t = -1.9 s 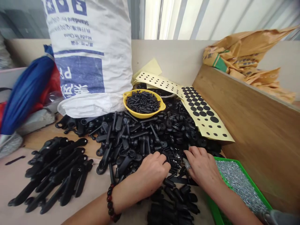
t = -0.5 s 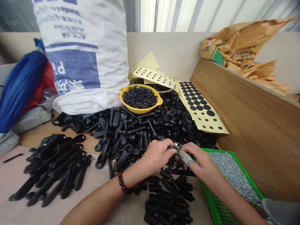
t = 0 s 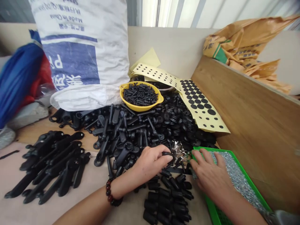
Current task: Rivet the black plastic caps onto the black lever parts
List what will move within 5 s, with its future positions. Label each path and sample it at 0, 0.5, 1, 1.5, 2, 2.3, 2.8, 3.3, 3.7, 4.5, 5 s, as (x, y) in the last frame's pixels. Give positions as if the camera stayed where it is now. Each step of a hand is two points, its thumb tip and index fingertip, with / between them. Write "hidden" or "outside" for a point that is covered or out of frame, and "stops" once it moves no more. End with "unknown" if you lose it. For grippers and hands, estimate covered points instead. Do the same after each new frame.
black round plastic cap: (166, 154) (167, 158) (168, 161) (167, 176) (169, 173) (174, 177) (181, 181) (178, 176) (180, 182) (187, 192) (176, 201)
small metal clip: (181, 150) (184, 155) (178, 161) (177, 168) (176, 175) (177, 176) (177, 177) (178, 179) (178, 181) (187, 192) outside
left hand: (169, 158)/(171, 158) (170, 162)/(172, 160) (179, 167)/(178, 161) (163, 183)/(168, 197) (174, 186)/(177, 166) (179, 188)/(182, 168) (189, 182)/(178, 175) (188, 178)/(185, 169) (185, 181)/(183, 171) (194, 199)/(193, 181) (178, 208)/(179, 192)
right hand: (200, 170)/(192, 166) (191, 162)/(187, 163) (183, 161)/(181, 164) (179, 193)/(167, 190) (191, 185)/(181, 179) (193, 187)/(184, 178) (198, 194)/(183, 185) (193, 193)/(180, 174) (204, 200)/(189, 179) (205, 200)/(188, 186) (200, 216)/(183, 199)

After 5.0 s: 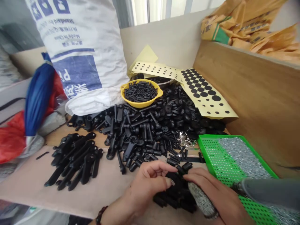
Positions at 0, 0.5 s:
black round plastic cap: (175, 181) outside
small metal clip: (172, 205) outside
left hand: (177, 186)/(177, 173) outside/(164, 221)
right hand: (199, 193)/(183, 180) outside

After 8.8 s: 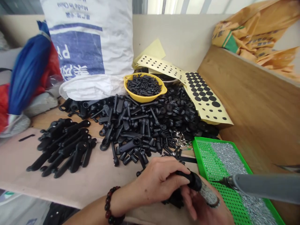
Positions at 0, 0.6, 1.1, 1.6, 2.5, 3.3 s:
black round plastic cap: (195, 182) (196, 182) (197, 181) (198, 178) (202, 176) (204, 179)
black plastic lever part: (184, 177) (185, 177) (187, 175) (188, 172) (192, 170) (196, 171)
left hand: (189, 179)/(192, 179) (188, 180)/(192, 177) (192, 178)/(202, 175) (192, 176)/(196, 172) (197, 174)/(207, 169) (197, 180)/(202, 182)
right hand: (192, 179)/(187, 194) (192, 179)/(182, 193) (196, 181)/(190, 195) (196, 176)/(187, 188) (202, 172)/(193, 189) (202, 174)/(195, 188)

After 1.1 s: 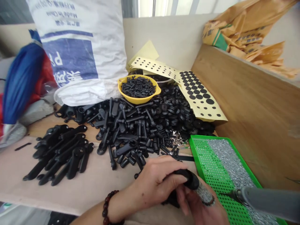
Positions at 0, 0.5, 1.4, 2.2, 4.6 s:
black round plastic cap: (192, 181) (193, 178) (196, 175) (198, 178) (191, 170)
black plastic lever part: (181, 175) (182, 172) (186, 169) (189, 171) (167, 163)
left hand: (185, 178)/(195, 174) (186, 176)/(191, 171) (190, 173)/(200, 168) (191, 179)/(196, 181) (169, 171)/(179, 156)
right hand: (192, 181)/(186, 195) (191, 176)/(183, 188) (196, 171)/(189, 189) (196, 173)/(191, 188) (194, 173)/(189, 176)

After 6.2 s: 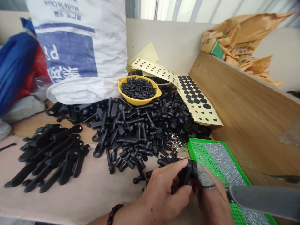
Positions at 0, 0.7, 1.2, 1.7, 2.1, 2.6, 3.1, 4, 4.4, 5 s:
black round plastic cap: (193, 169) (182, 167) (194, 186) (198, 152) (197, 155) (198, 154) (199, 154) (198, 155) stops
black plastic lever part: (187, 176) (170, 169) (183, 184) (186, 157) (186, 158) (187, 158) (188, 158) (190, 158) (191, 156) (191, 154)
small metal clip: hidden (185, 174) (200, 195) (199, 150) (199, 153) (200, 153) (200, 152) (200, 154) stops
grey electric screwdriver: (268, 199) (268, 199) (268, 199) outside outside (269, 119) (261, 122) outside outside (281, 121)
left hand: (185, 189)/(197, 173) (176, 174)/(181, 168) (195, 193)/(196, 181) (198, 153)/(198, 153) (197, 155)/(196, 156) (199, 154)/(199, 157) (200, 155)/(199, 157) (199, 156)/(199, 159) (197, 156)/(197, 159) (199, 159)/(199, 161)
right hand: (190, 170)/(191, 184) (189, 179)/(191, 193) (204, 199)/(196, 199) (284, 194)/(261, 169) (270, 138)/(258, 132) (221, 125)/(222, 122) (217, 127)/(218, 124) (292, 135)/(258, 131) (263, 136)/(240, 138) (233, 129)/(231, 125)

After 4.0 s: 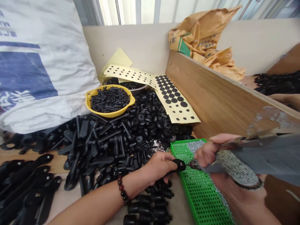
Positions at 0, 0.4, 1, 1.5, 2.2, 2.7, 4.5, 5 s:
black plastic lever part: (172, 170) (173, 167) (173, 164) (173, 164) (173, 164) (174, 165) hidden hidden
grey electric screwdriver: (255, 156) (264, 164) (237, 135) (237, 135) (234, 134) (238, 154) hidden hidden
left hand: (180, 167)/(182, 169) (178, 167)/(180, 169) (180, 170)/(182, 170) (179, 171)/(183, 168) (180, 172)/(183, 169) (181, 173)/(185, 171) (4, 195)/(10, 179) (82, 183)/(90, 171)
right hand: (246, 150)/(218, 144) (222, 151)/(206, 151) (202, 136)/(201, 130) (201, 138)/(202, 131) (197, 135)/(202, 133) (264, 149)/(230, 138) unknown

